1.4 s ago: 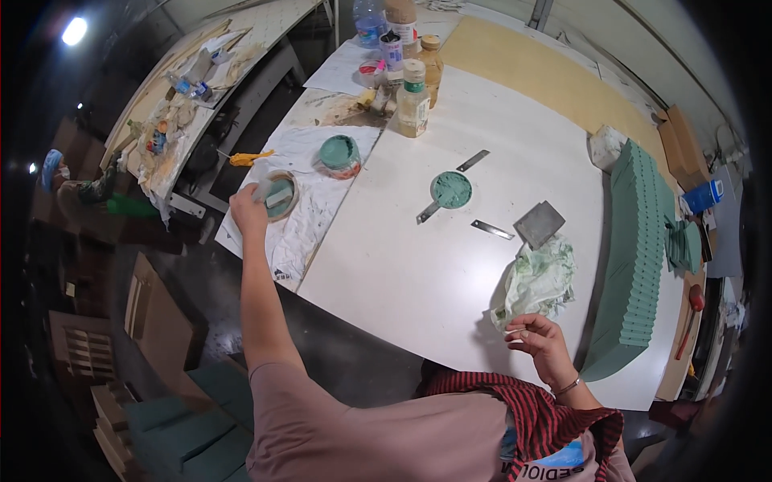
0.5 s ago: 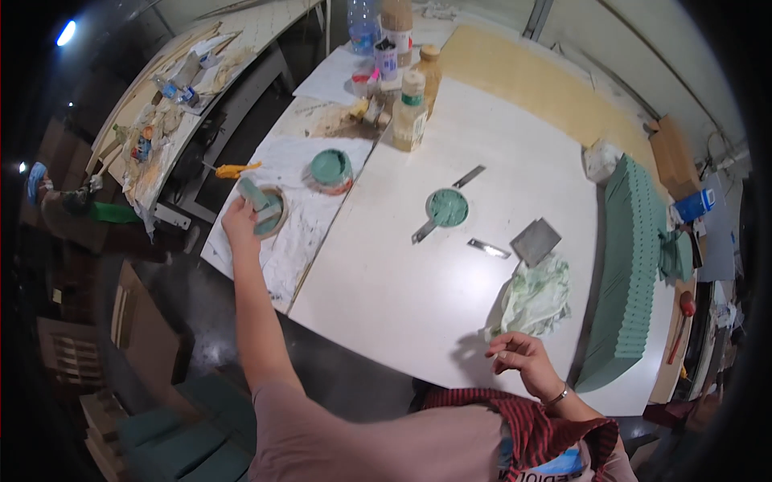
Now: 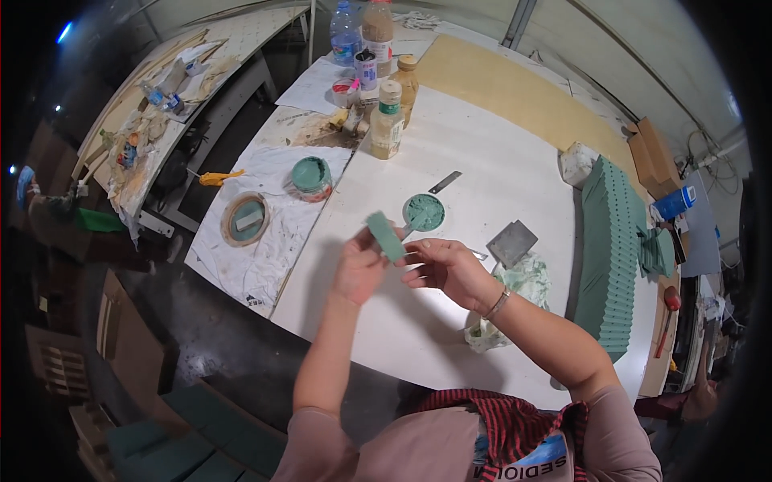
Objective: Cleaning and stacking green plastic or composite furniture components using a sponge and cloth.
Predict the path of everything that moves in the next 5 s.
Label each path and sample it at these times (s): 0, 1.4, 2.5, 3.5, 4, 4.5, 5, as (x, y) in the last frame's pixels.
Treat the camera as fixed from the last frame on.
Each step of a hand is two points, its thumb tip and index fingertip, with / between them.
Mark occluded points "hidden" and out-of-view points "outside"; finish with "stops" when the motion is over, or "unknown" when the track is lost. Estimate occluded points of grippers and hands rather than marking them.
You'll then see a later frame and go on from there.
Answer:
small green-stained sponge block: (386, 236) (390, 182) (334, 171) (347, 173) (337, 180) (342, 182) (349, 183)
thin metal putty scraper: hidden hidden (309, 183) (333, 202) (316, 189) (329, 195) (320, 186)
left hand: (380, 244)/(385, 222) (292, 182)/(292, 182) (307, 195)/(307, 198) (332, 219)/(334, 222) (316, 203)/(316, 208) (320, 207)/(321, 213) (318, 197)/(318, 200)
right hand: (425, 244)/(407, 252) (399, 187)/(399, 191) (346, 165)/(340, 173) (354, 167)/(352, 176) (354, 173)/(349, 180) (353, 178)/(348, 187) (364, 178)/(360, 188)

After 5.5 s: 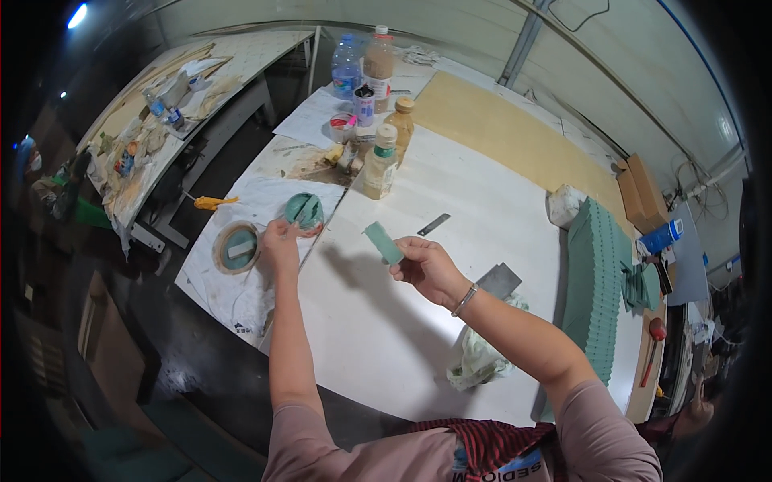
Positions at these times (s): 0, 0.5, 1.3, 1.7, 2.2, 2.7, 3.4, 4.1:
small green-stained sponge block: (384, 242) (431, 286) (570, 313) (585, 307) (610, 301) (600, 292) (590, 304) (599, 292)
left hand: (291, 226)/(284, 224) (426, 292)/(435, 274) (569, 320)/(571, 303) (582, 314)/(587, 299) (603, 303)/(614, 294) (593, 295)/(604, 287) (584, 304)/(595, 297) (593, 300)/(599, 286)
right hand: (398, 244)/(390, 249) (448, 287)/(433, 289) (574, 399)/(594, 374) (599, 340)/(595, 317) (607, 362)/(599, 332) (559, 407)/(575, 363) (602, 357)/(590, 332) (609, 351)/(595, 321)

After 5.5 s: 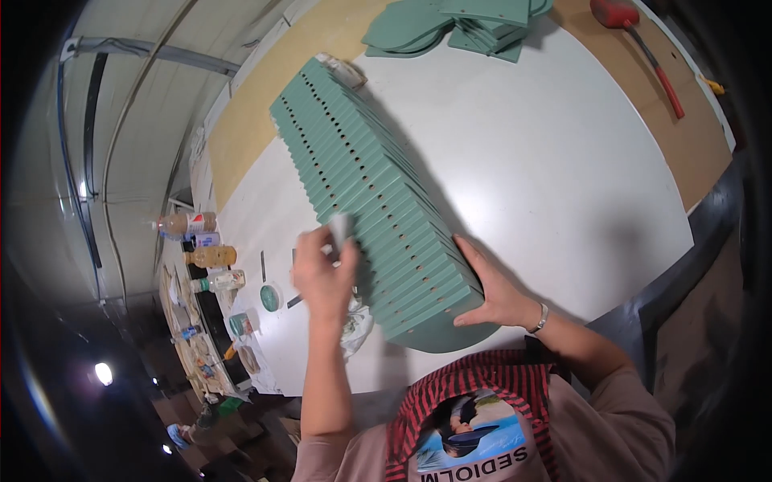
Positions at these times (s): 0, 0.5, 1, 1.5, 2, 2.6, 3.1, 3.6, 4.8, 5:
small green-stained sponge block: (339, 230) (333, 253) (328, 260) (315, 276) (393, 275) (346, 224) (346, 150) (339, 132) (333, 92) (295, 121)
left hand: (347, 242)/(332, 233) (341, 263)/(326, 257) (337, 267)/(323, 261) (329, 281)/(314, 274) (386, 290)/(371, 277) (359, 235)/(343, 224) (351, 163)/(334, 153) (344, 143)/(330, 135) (329, 102)/(316, 100) (297, 130)/(286, 130)

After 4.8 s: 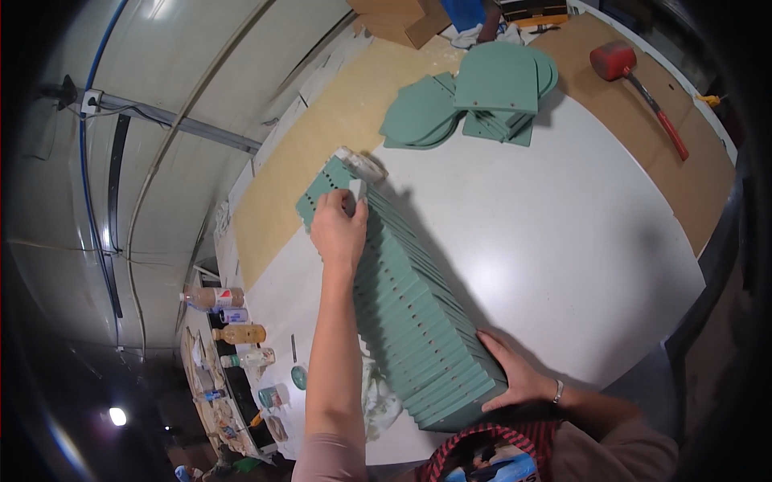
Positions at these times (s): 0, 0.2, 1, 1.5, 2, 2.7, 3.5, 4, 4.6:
small green-stained sponge block: (356, 192) (320, 218) (299, 209) (322, 167) (326, 158) (289, 209) (318, 206) (299, 238) (307, 233)
left hand: (353, 203)/(340, 200) (323, 227)/(312, 227) (308, 209)/(297, 213) (327, 173)/(315, 176) (323, 165)/(312, 168) (295, 209)/(287, 214) (317, 215)/(307, 216) (304, 242)/(297, 244) (320, 235)/(303, 238)

